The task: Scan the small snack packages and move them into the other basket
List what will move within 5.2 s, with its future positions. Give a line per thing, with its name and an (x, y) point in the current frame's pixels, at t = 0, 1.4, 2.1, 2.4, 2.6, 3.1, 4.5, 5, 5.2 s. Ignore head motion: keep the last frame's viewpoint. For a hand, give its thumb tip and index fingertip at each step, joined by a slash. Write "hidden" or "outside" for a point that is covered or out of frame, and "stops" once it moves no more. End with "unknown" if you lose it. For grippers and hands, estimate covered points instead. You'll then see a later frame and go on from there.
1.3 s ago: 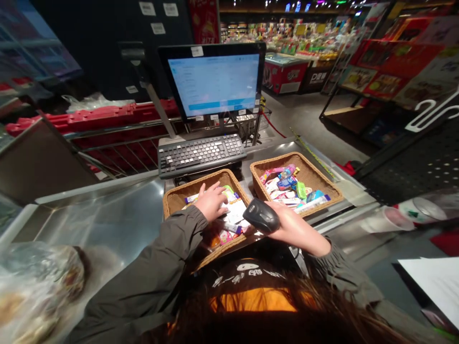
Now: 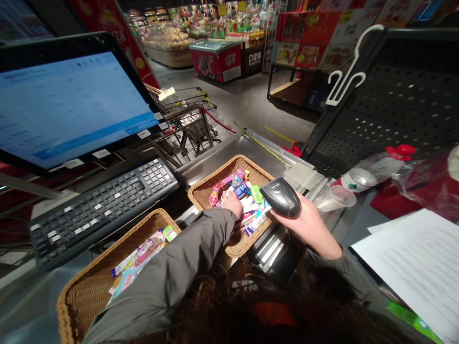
black barcode scanner: (281, 198) (79, 320) (61, 341) (78, 323) (85, 320) (106, 311) (241, 205) (258, 190) (255, 188)
white candy stick pack: (242, 202) (73, 232) (72, 240) (78, 240) (86, 240) (116, 249) (128, 264) stops
white stick pack with purple end: (211, 271) (211, 271) (211, 271) (211, 271) (211, 271) (211, 271) (211, 271) (207, 247) (205, 236)
left hand: (240, 211)/(239, 205) outside outside (13, 291)/outside (30, 289)/(13, 287) (74, 290)/(66, 287) (216, 224)/(215, 214) unknown
right hand: (271, 211)/(274, 192) (93, 338)/(55, 324) outside/(18, 341) (95, 341)/(52, 327) (96, 339)/(66, 320) (113, 332)/(88, 308) (234, 226)/(237, 200) (250, 205)/(252, 182) (248, 202)/(248, 182)

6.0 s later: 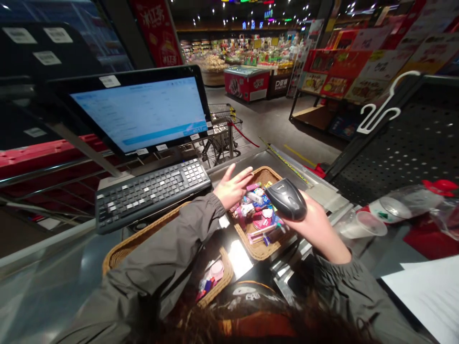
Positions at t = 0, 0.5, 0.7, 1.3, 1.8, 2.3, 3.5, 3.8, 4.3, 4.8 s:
black barcode scanner: (286, 200) (235, 226) (207, 248) (179, 272) (186, 271) (176, 281) (310, 207) (312, 202) (304, 202) (242, 223)
white stick pack with purple end: (250, 188) (183, 194) (157, 205) (133, 221) (153, 245) (153, 248) (156, 242) stops
blue candy stick with red end: (257, 198) (257, 198) (257, 198) (257, 198) (257, 198) (257, 198) (257, 198) (267, 194) (267, 183) (189, 183)
left hand: (245, 191)/(248, 195) (151, 204)/(154, 201) (116, 223)/(124, 219) (82, 247)/(87, 241) (111, 270)/(113, 267) (133, 292)/(135, 285) (259, 211)/(263, 197) (262, 204)/(263, 201) (259, 185)/(260, 183) (184, 181)/(185, 176)
right hand: (278, 211)/(279, 192) (232, 242)/(226, 212) (209, 262)/(194, 233) (185, 286)/(163, 257) (190, 289)/(173, 263) (178, 301)/(166, 270) (301, 217)/(303, 199) (303, 211)/(303, 193) (296, 211)/(296, 195) (239, 235)/(230, 206)

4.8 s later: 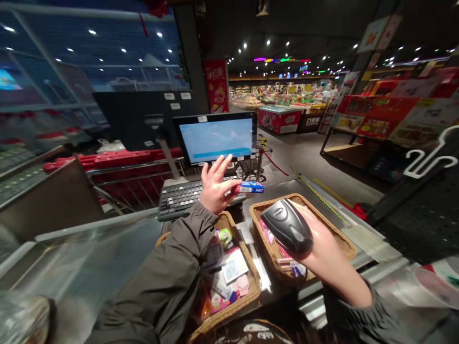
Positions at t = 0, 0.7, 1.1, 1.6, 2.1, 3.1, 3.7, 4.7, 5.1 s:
black barcode scanner: (288, 226) (226, 244) (231, 244) (239, 245) (250, 248) (331, 232) (351, 228) (324, 230) (290, 214)
blue candy stick with red end: (248, 188) (196, 200) (200, 202) (211, 219) (224, 231) (220, 229) stops
flat white and pink candy packet: hidden hidden hidden hidden hidden (287, 225) (290, 227) (290, 206) (249, 188)
left hand: (240, 187)/(240, 184) (185, 204)/(187, 198) (187, 208)/(190, 201) (202, 224)/(203, 218) (215, 233)/(218, 227) (281, 234)/(284, 226) (299, 247)/(293, 239) (280, 211)/(279, 204) (240, 195)/(240, 186)
right hand: (283, 237)/(279, 210) (228, 257)/(214, 225) (230, 258)/(220, 226) (237, 261)/(234, 233) (249, 261)/(244, 239) (323, 244)/(324, 223) (342, 237)/(341, 220) (319, 242)/(317, 223) (283, 227)/(282, 206)

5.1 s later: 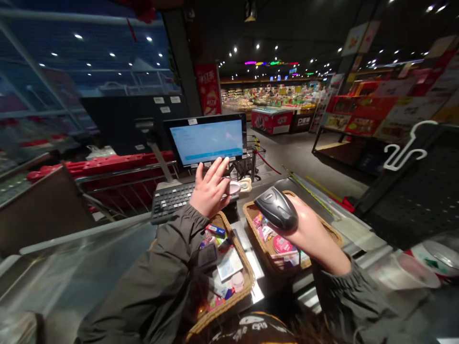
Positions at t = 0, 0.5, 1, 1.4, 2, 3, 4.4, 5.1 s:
black barcode scanner: (277, 208) (224, 204) (222, 210) (227, 214) (229, 234) (265, 245) (342, 218) (341, 219)
flat white and pink candy packet: (239, 186) (195, 188) (190, 191) (198, 201) (209, 253) (234, 282) hidden hidden
left hand: (231, 193)/(231, 185) (186, 198)/(186, 187) (180, 200)/(181, 189) (190, 213)/(189, 204) (202, 266)/(201, 254) (221, 283)/(225, 261) (300, 232)/(297, 221) (295, 230)/(296, 225)
right hand: (271, 221)/(270, 202) (222, 219)/(218, 203) (221, 223)/(217, 210) (224, 229)/(223, 214) (229, 251)/(228, 239) (265, 260)/(260, 244) (333, 226)/(334, 216) (331, 226)/(331, 219)

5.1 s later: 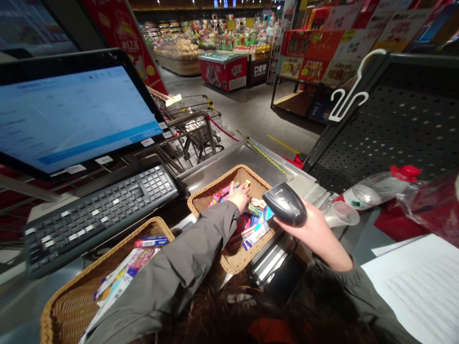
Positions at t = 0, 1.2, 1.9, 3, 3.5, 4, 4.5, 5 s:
black barcode scanner: (285, 204) (199, 249) (131, 283) (104, 303) (80, 323) (89, 314) (179, 242) (262, 205)
lime green candy box: (252, 204) (162, 190) (108, 212) (85, 261) (71, 293) (95, 299) (98, 294) (100, 289)
left hand: (250, 209)/(251, 202) (145, 200)/(145, 196) (86, 228)/(84, 224) (58, 283)/(61, 278) (46, 317)/(48, 313) (82, 315)/(78, 316) (104, 296)/(108, 280) (221, 221)/(223, 206)
right hand: (275, 217)/(276, 205) (192, 270)/(187, 242) (126, 308)/(114, 266) (100, 334)/(93, 302) outside/(74, 326) (91, 342)/(86, 315) (171, 270)/(179, 242) (250, 222)/(257, 205)

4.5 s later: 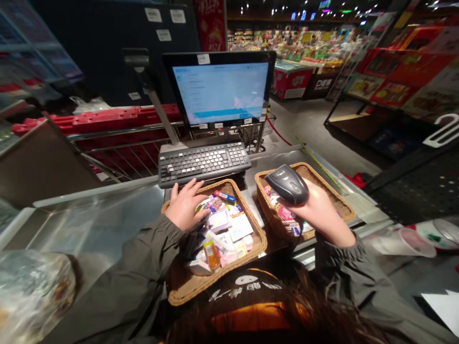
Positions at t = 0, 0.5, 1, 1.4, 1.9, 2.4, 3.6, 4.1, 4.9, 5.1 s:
black barcode scanner: (288, 185) (353, 185) (366, 187) (368, 186) (366, 186) (365, 185) (353, 182) (308, 192) (274, 204) (266, 209)
round pale pink lollipop: hidden hidden hidden hidden hidden (301, 195) (305, 141) (262, 140) (219, 163) (215, 180)
left hand: (208, 209)/(210, 201) (283, 198)/(285, 188) (291, 206)/(303, 196) (300, 199)/(298, 197) (300, 198)/(300, 199) (306, 198)/(306, 198) (297, 133)/(295, 134) (252, 135)/(251, 137) (209, 159)/(209, 161) (205, 175)/(205, 177)
right hand: (279, 200)/(283, 188) (339, 194)/(344, 186) (354, 193)/(357, 184) (356, 192)/(358, 183) (355, 192)/(356, 184) (353, 193)/(355, 181) (342, 193)/(345, 175) (305, 202)/(302, 177) (272, 217)/(266, 192) (266, 222)/(261, 197)

